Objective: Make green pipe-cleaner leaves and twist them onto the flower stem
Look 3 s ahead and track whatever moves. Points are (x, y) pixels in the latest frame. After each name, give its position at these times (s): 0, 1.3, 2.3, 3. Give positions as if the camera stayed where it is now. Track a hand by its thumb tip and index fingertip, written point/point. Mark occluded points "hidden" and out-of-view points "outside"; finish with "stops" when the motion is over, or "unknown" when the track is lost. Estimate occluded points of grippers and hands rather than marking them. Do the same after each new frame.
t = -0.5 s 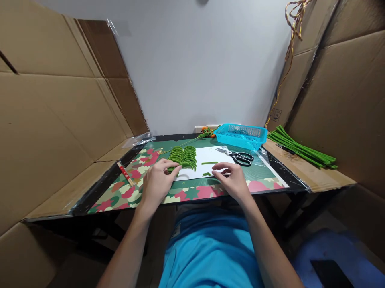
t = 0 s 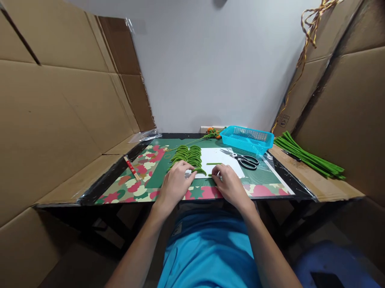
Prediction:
curved green pipe-cleaner leaf: (200, 171) (198, 174) (195, 167) (194, 166)
right hand: (215, 175)/(211, 177) (203, 176)/(199, 173) (207, 168)/(202, 169) (202, 164)/(196, 166)

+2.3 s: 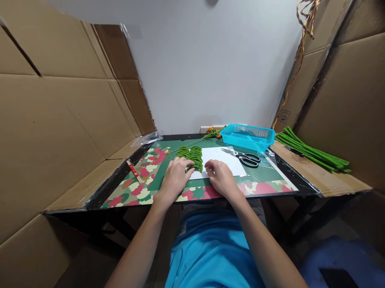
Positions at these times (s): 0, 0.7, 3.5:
curved green pipe-cleaner leaf: (196, 167) (195, 167) (195, 159)
right hand: (209, 168)/(203, 169) (203, 164)/(197, 166) (200, 171)/(206, 179)

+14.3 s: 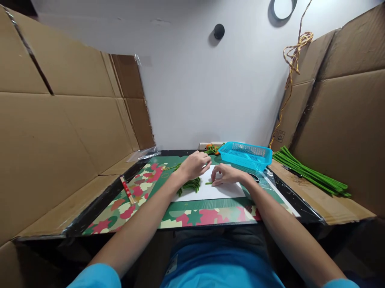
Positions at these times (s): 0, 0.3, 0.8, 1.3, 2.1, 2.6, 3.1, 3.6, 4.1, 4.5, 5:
short green pipe-cleaner piece: (212, 183) (217, 163) (213, 160) (215, 157) (213, 165) (214, 166) (214, 161) stops
left hand: (211, 161)/(209, 164) (215, 165)/(218, 163) (207, 159)/(210, 159) (209, 161)/(213, 158) (212, 165)/(210, 168) (212, 163)/(210, 167) (210, 158)/(209, 163) (210, 159)/(208, 164) (207, 157)/(206, 161) (213, 160)/(211, 166) (216, 165)/(214, 169)
right hand: (212, 183)/(214, 180) (214, 165)/(216, 167) (215, 161)/(217, 165) (214, 162)/(217, 166) (214, 166)/(216, 170) (215, 166)/(216, 171) (216, 161)/(217, 167) (214, 160)/(215, 164) (219, 154)/(222, 159) (217, 155)/(216, 156) (217, 156)/(215, 153)

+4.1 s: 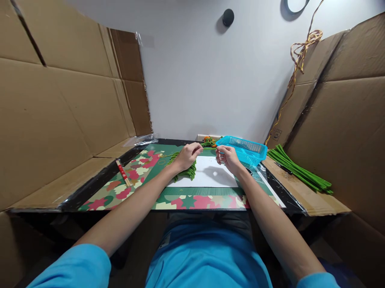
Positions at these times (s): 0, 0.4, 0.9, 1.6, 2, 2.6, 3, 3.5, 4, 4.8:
left hand: (203, 149)/(202, 153) (209, 153)/(206, 158) (212, 157)/(209, 161) (215, 163)/(217, 147) (214, 163)/(217, 150) (212, 150)/(212, 152) (213, 151)/(210, 153) stops
right hand: (216, 146)/(217, 152) (213, 148)/(212, 149) (213, 149)/(211, 146) (210, 153)/(208, 152) (208, 155)/(209, 158) (209, 153)/(207, 158) (212, 149)/(211, 153) (209, 154)/(211, 153) stops

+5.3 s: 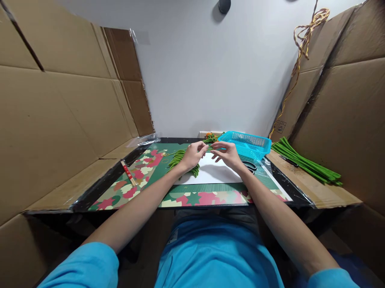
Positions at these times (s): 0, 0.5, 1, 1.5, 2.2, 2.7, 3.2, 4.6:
right hand: (210, 151)/(211, 146) (211, 151)/(213, 151) (209, 151)/(211, 152) (211, 149)/(213, 151) (212, 146)/(213, 153) (211, 145)/(215, 154) (211, 143)/(214, 152) (209, 149)/(213, 151)

